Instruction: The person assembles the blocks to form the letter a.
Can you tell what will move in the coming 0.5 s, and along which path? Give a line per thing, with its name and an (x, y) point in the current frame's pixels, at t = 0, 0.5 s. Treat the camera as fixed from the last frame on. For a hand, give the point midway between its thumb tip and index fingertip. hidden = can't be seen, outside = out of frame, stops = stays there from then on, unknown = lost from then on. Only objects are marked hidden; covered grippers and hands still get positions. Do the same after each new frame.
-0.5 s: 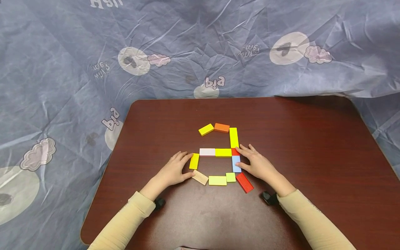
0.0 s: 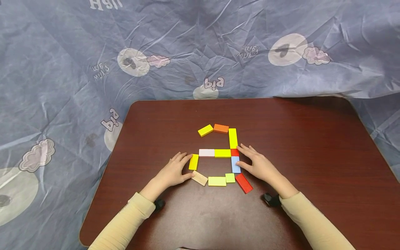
right hand: (242, 157) (249, 171)

